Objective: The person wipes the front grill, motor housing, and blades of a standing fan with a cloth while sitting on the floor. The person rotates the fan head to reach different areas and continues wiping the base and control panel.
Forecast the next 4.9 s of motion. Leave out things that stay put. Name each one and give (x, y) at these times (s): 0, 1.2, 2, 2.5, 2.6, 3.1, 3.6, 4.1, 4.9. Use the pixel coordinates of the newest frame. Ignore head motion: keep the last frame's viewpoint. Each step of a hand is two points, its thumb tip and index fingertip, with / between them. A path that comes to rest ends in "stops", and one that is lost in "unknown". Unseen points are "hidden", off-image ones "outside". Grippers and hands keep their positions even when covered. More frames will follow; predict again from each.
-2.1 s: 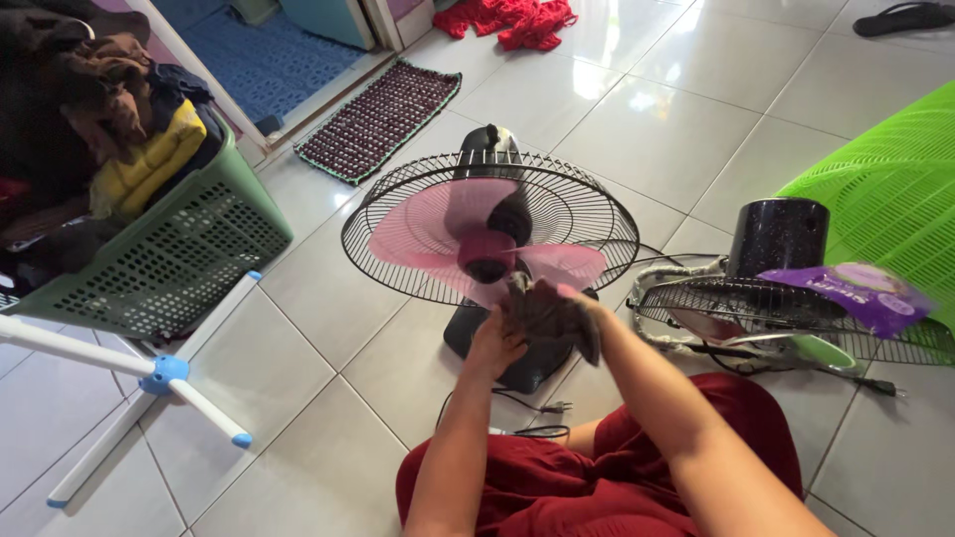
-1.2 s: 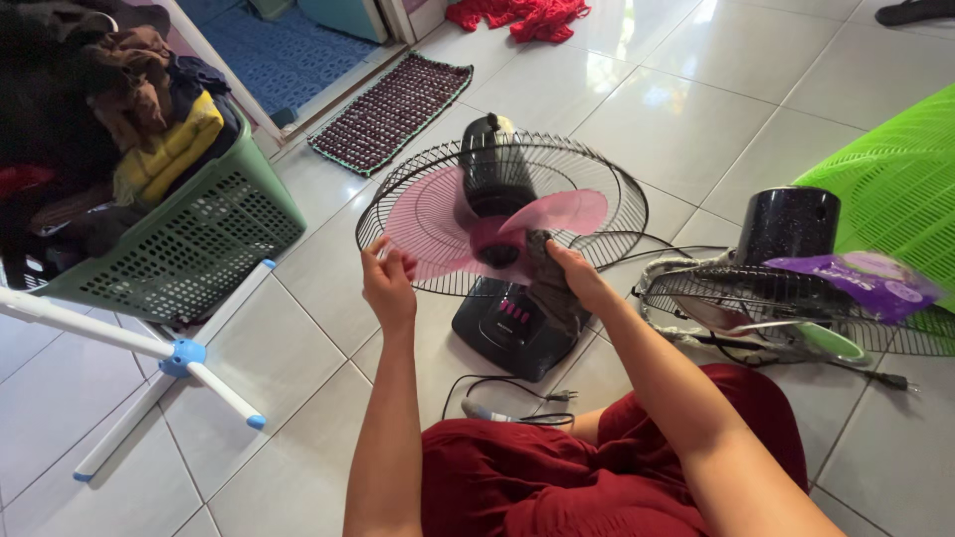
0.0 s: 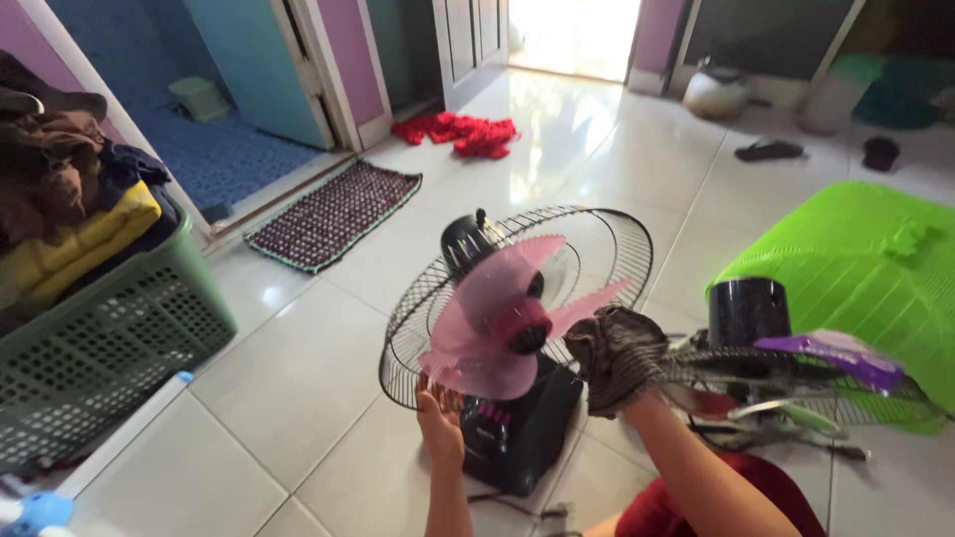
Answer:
dark gray cloth: (616, 355) (537, 383) (520, 262) (470, 384) (491, 386) (611, 272) (409, 351) (531, 398) (376, 297)
left hand: (419, 396)/(428, 367) (397, 417)/(430, 372) (394, 417)/(420, 374) (395, 416)/(428, 376) (395, 415)/(429, 374) (398, 411)/(431, 371) (390, 409)/(424, 374) (398, 413)/(428, 373) (398, 411)/(422, 371)
right hand: (590, 333)/(583, 331) (537, 372)/(529, 361) (527, 273)/(555, 234) (483, 403)/(477, 393) (515, 394)/(509, 384) (633, 257)/(630, 243) (423, 389)/(421, 379) (551, 390)/(530, 377) (393, 348)/(371, 331)

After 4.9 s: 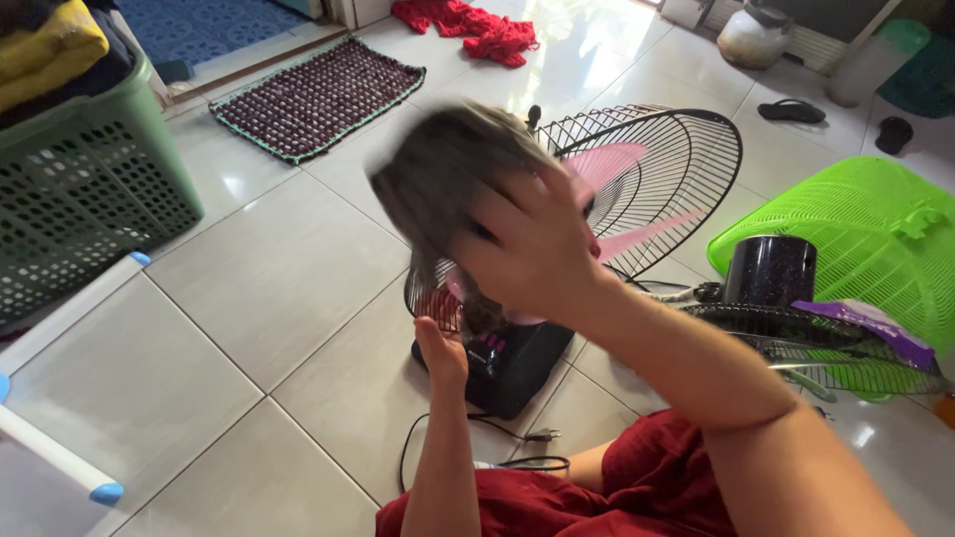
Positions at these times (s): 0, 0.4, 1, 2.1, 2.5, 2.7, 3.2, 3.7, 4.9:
dark gray cloth: (445, 179) (548, 125) (754, 154) (597, 320) (621, 242) (531, 313) (444, 221) (559, 305) (525, 413)
left hand: (418, 323)/(440, 284) (410, 317)/(432, 284) (416, 314)/(435, 282) (409, 318)/(428, 288) (420, 323)/(439, 291) (418, 326)/(441, 297) (420, 321)/(451, 313) (452, 311)/(443, 292) (475, 391)/(450, 361)
right hand: (456, 245)/(438, 220) (604, 176)/(559, 97) (781, 145)/(748, 113) (611, 313)/(610, 299) (588, 267)/(596, 258) (518, 318)/(521, 312) (432, 269)/(433, 238) (555, 302)/(569, 283) (546, 410)/(525, 375)

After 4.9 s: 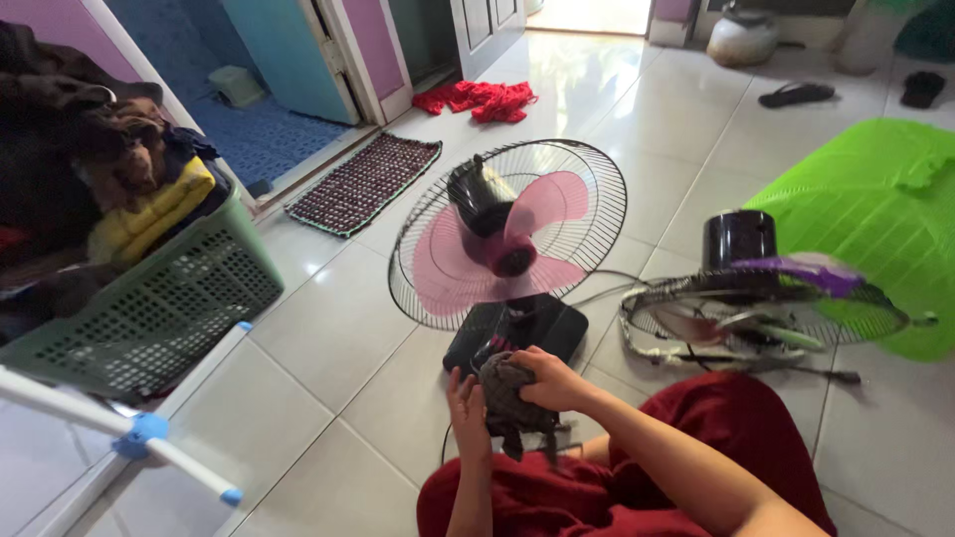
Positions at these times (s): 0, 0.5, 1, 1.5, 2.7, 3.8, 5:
dark gray cloth: (515, 400) (568, 447) (614, 436) (635, 401) (460, 300) (505, 369) (509, 360)
black fan with pink blades: (507, 254) (507, 254) (507, 254) (507, 254) (504, 254) (488, 251) (488, 251)
left hand: (474, 386)/(456, 368) (552, 448)/(543, 438) (597, 445)/(579, 419) (568, 412)/(564, 397) (414, 296)/(419, 282) (440, 370)/(444, 366) (435, 368)/(440, 364)
right hand: (527, 392)/(508, 366) (587, 405)/(595, 386) (631, 437)/(599, 389) (631, 403)/(623, 374) (474, 328)/(451, 311) (489, 409)/(480, 380) (520, 385)/(506, 366)

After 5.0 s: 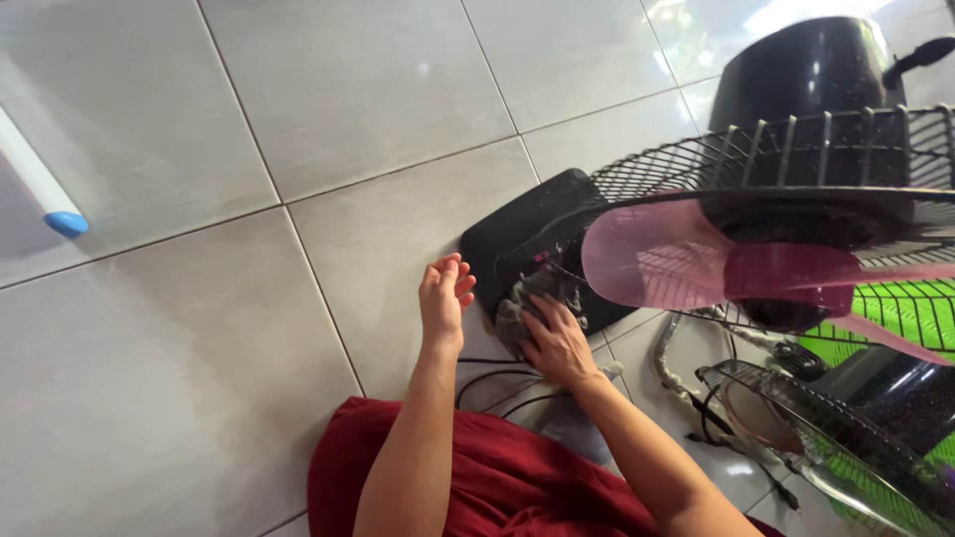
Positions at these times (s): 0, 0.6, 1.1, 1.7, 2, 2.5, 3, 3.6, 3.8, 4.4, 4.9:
dark gray cloth: (534, 306) (530, 261) (553, 303) (576, 301) (495, 274) (543, 200) (515, 313) (563, 300) (513, 255) (500, 214) (635, 286)
left hand: (450, 262)/(458, 258) (459, 257)/(467, 253) (458, 261)/(466, 258) (468, 261)/(476, 257) (463, 265)/(470, 259) (463, 264)/(470, 259) (460, 261)/(468, 257) (474, 260)/(481, 255) (470, 260)/(478, 255) (464, 261)/(472, 259) (454, 270)/(463, 266)
right hand: (524, 342)/(525, 309) (517, 290)/(532, 253) (557, 336)/(552, 304) (561, 332)/(573, 298) (473, 306)/(475, 279) (508, 225)/(518, 196) (537, 337)/(529, 325) (547, 307)/(561, 283) (481, 288)/(485, 269) (483, 270)/(488, 236) (632, 285)/(637, 285)

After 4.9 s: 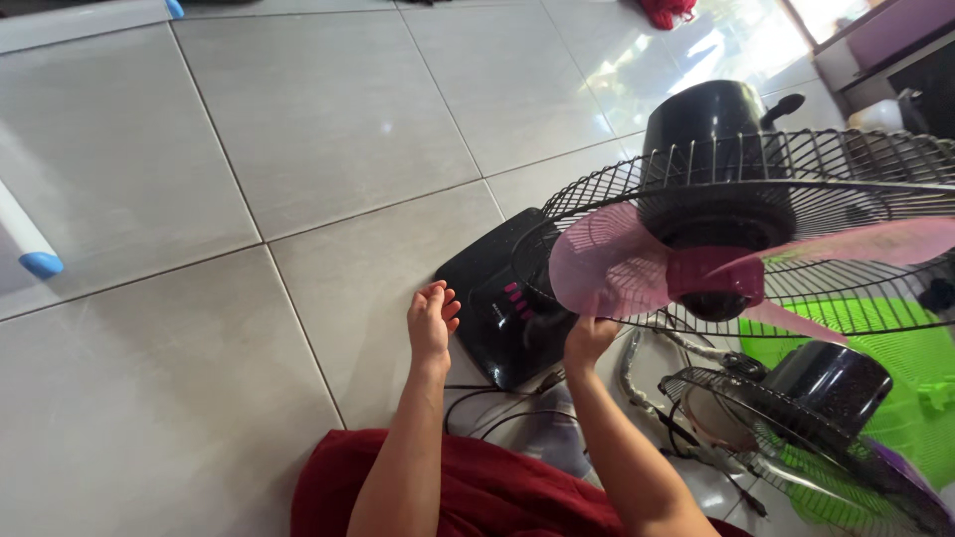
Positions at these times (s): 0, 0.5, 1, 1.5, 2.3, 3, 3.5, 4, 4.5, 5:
dark gray cloth: (600, 303) (589, 323) (577, 346) (562, 373) (925, 493) outside (590, 506) (935, 442) (872, 381) (881, 378)
black fan with pink blades: (701, 261) (701, 261) (701, 261) (701, 261) (635, 338) (635, 321) (620, 313) (642, 325) (622, 313) (629, 305)
left hand: (436, 288)/(444, 285) (435, 297)/(443, 293) (447, 316)/(466, 301) (428, 409)/(404, 389) (812, 420)/(815, 375) (694, 429)/(688, 378) (611, 413)/(592, 384) (770, 427)/(733, 386) (642, 421)/(646, 363) (614, 428)/(631, 374)
right hand: (597, 302)/(601, 303) (598, 275)/(596, 275) (553, 306)/(549, 295) (554, 376)/(568, 350) (791, 536)/(925, 521) (881, 441)/outside (598, 529)/(587, 517) (885, 474)/outside (789, 430)/(903, 377) (788, 433)/(909, 375)

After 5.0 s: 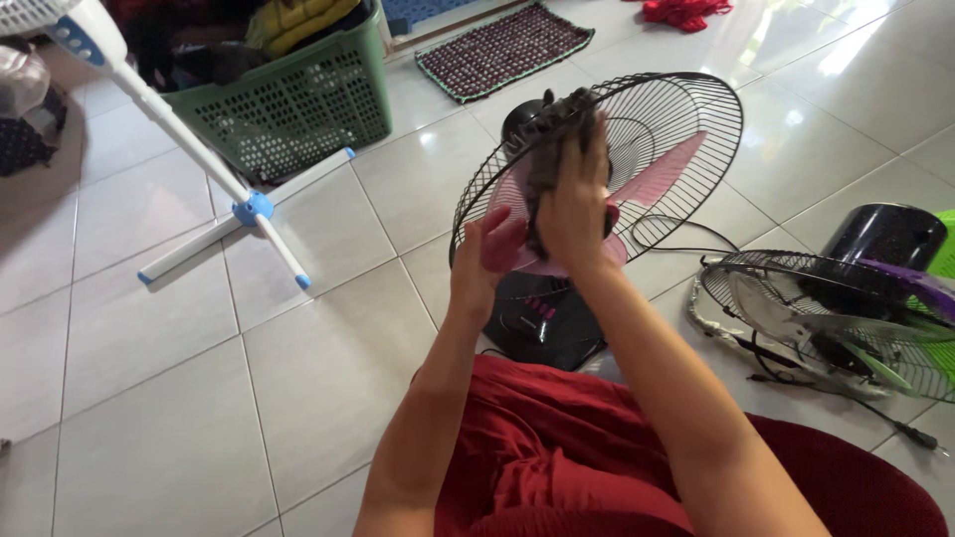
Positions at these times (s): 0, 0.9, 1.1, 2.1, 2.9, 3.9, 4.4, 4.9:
dark gray cloth: (558, 146) (581, 155) (536, 213) (512, 263) (519, 231) (526, 240) (610, 214) (568, 174)
black fan with pink blades: (575, 206) (574, 209) (568, 208) (557, 216) (566, 215) (569, 216) (570, 225) (570, 225)
left hand: (467, 227)/(502, 214) (483, 196)/(504, 168) (475, 200)/(503, 184) (447, 234)/(466, 227) (453, 207)/(490, 184) (459, 232)/(485, 215) (469, 224)/(477, 203) (478, 229)/(484, 213)
right hand: (544, 196)/(563, 138) (586, 188)/(605, 123) (513, 257)/(505, 206) (518, 298)/(495, 281) (494, 288)/(494, 244) (521, 281)/(504, 259) (647, 223)/(658, 191) (560, 214)/(563, 168)

